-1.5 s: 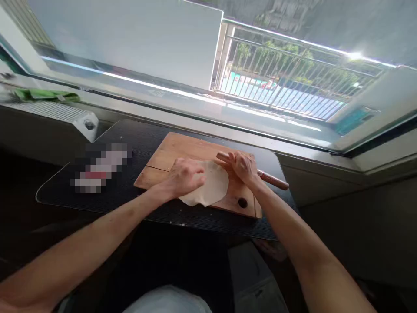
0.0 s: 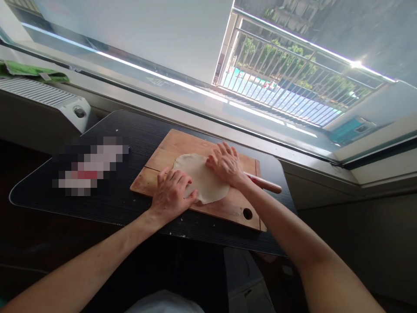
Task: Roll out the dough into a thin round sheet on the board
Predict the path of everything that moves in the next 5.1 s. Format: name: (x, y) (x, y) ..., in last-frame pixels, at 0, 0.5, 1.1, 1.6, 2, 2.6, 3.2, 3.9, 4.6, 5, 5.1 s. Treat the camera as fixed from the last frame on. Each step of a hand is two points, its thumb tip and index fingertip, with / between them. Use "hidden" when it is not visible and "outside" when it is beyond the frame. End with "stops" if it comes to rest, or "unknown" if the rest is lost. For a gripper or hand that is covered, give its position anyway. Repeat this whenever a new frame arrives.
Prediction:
pale dough sheet: (201, 178) (201, 178) (200, 180) (199, 179) (198, 179) (200, 179) (197, 180) (199, 177) (195, 163) stops
wooden rolling pin: (246, 177) (243, 166) (243, 179) (244, 182) (242, 182) (241, 169) (241, 181) (247, 167) (255, 178) stops
left hand: (194, 188)/(191, 185) (193, 188)/(189, 188) (194, 188)/(189, 189) (194, 189)/(189, 189) (194, 189)/(189, 189) (193, 188)/(188, 190) (193, 188)/(188, 189) (187, 162)/(183, 162) (180, 178)/(181, 177) (181, 171)/(186, 171) (182, 171)/(187, 171)
right hand: (210, 155)/(212, 151) (212, 145)/(214, 144) (206, 160)/(208, 153) (205, 160)/(207, 154) (204, 163)/(207, 152) (210, 150)/(213, 147) (204, 171)/(207, 156) (234, 164)/(233, 161) (243, 173)/(240, 170) stops

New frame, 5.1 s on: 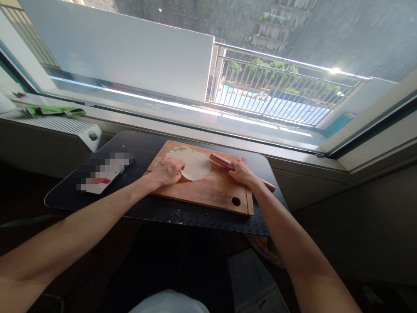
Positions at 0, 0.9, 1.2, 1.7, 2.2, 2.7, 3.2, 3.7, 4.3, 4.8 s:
pale dough sheet: (189, 163) (183, 170) (180, 167) (182, 171) stops
wooden rolling pin: (242, 172) (235, 171) (227, 169) (227, 172) (224, 167) (224, 167) (224, 176) (225, 172) (224, 174) (223, 176)
left hand: (178, 171)/(182, 171) (176, 185)/(178, 185) (189, 184)/(187, 189) (175, 183)/(175, 185) (179, 184)/(176, 185) stops
right hand: (231, 169)/(229, 167) (226, 170)/(224, 171) (219, 172)/(216, 171) (195, 150)/(195, 148) (195, 148)/(200, 143) (193, 151)/(197, 147) (188, 159)/(192, 151) (189, 158)/(193, 148) unknown

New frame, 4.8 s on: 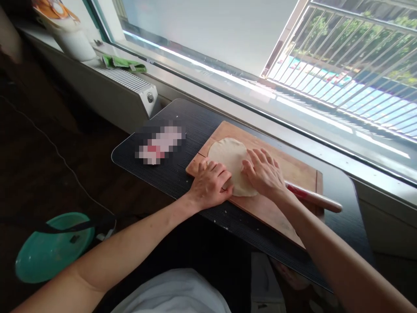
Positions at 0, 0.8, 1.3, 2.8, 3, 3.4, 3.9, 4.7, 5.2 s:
pale dough sheet: (234, 166) (233, 165) (235, 163) (233, 168) (245, 159) (251, 163) (243, 169) (241, 167) (238, 167)
wooden rolling pin: (293, 190) (292, 190) (292, 182) (317, 187) (319, 188) (315, 191) (309, 189) (308, 203) (298, 186)
left hand: (233, 182)/(230, 179) (233, 183)/(230, 178) (233, 183)/(230, 178) (241, 148)/(237, 146) (255, 141)/(255, 136) (240, 183)/(236, 179) (225, 180)/(225, 183) (233, 186)/(234, 188) (232, 186)/(233, 188)
right hand: (246, 152)/(247, 143) (246, 154)/(250, 141) (247, 150)/(253, 138) (301, 184)/(296, 180) (302, 186)/(296, 181) (297, 188)/(295, 182) (295, 188)/(289, 185) (258, 161)/(257, 151) (260, 153)/(261, 147)

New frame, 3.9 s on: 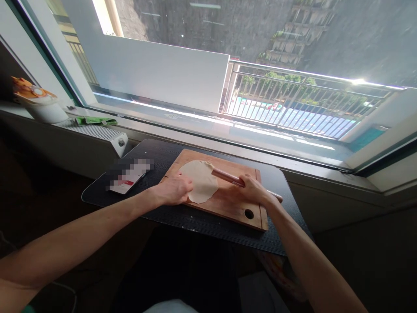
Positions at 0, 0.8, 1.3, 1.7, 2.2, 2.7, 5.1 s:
wooden rolling pin: (246, 184) (243, 193) (240, 184) (239, 183) (239, 181) (239, 190) hidden
left hand: (186, 193)/(186, 196) (192, 195)/(193, 197) (191, 196)/(193, 197) (191, 196)/(193, 198) (191, 196)/(193, 198) (191, 196)/(193, 198) (182, 174)/(184, 173)
right hand: (238, 186)/(235, 185) (208, 172)/(207, 166) (210, 167)/(212, 163) (210, 167)/(213, 161) (210, 165)/(214, 159) (207, 172)/(209, 166) unknown

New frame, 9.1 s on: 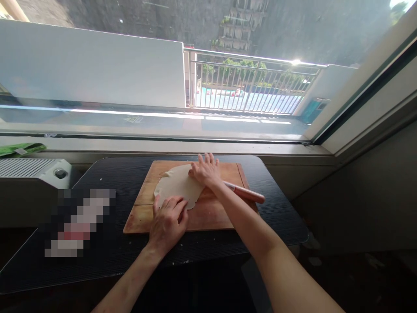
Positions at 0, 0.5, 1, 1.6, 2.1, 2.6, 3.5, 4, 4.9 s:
pale dough sheet: (179, 186) (179, 187) (176, 190) (180, 187) (178, 189) (176, 189) (179, 189) (178, 187) (187, 194)
wooden rolling pin: (227, 186) (227, 183) (224, 195) (227, 180) (225, 188) (223, 195) (229, 182) (232, 176) (237, 188)
left hand: (184, 209)/(188, 204) (184, 209)/(188, 204) (184, 209)/(188, 204) (183, 210)/(188, 204) (183, 210)/(188, 204) (183, 210)/(188, 205) (169, 173)/(163, 174) (174, 170)/(172, 165) (180, 202)/(172, 197)
right hand: (192, 165)/(199, 157) (195, 163)/(202, 157) (189, 170)/(193, 161) (194, 164)/(200, 157) (192, 167)/(197, 161) (188, 171)/(191, 161) unknown

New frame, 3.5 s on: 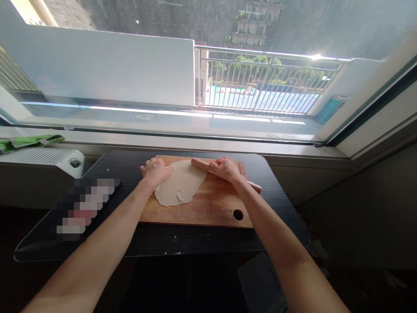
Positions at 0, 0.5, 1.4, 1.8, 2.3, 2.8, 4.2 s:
wooden rolling pin: (230, 179) (233, 172) (237, 184) (236, 190) (236, 191) (236, 193) (234, 183)
left hand: (171, 166)/(165, 167) (175, 163)/(174, 158) (178, 194)/(172, 189) (169, 190)/(167, 192) (190, 203)/(194, 202) (188, 206)/(193, 203) (187, 206)/(192, 203)

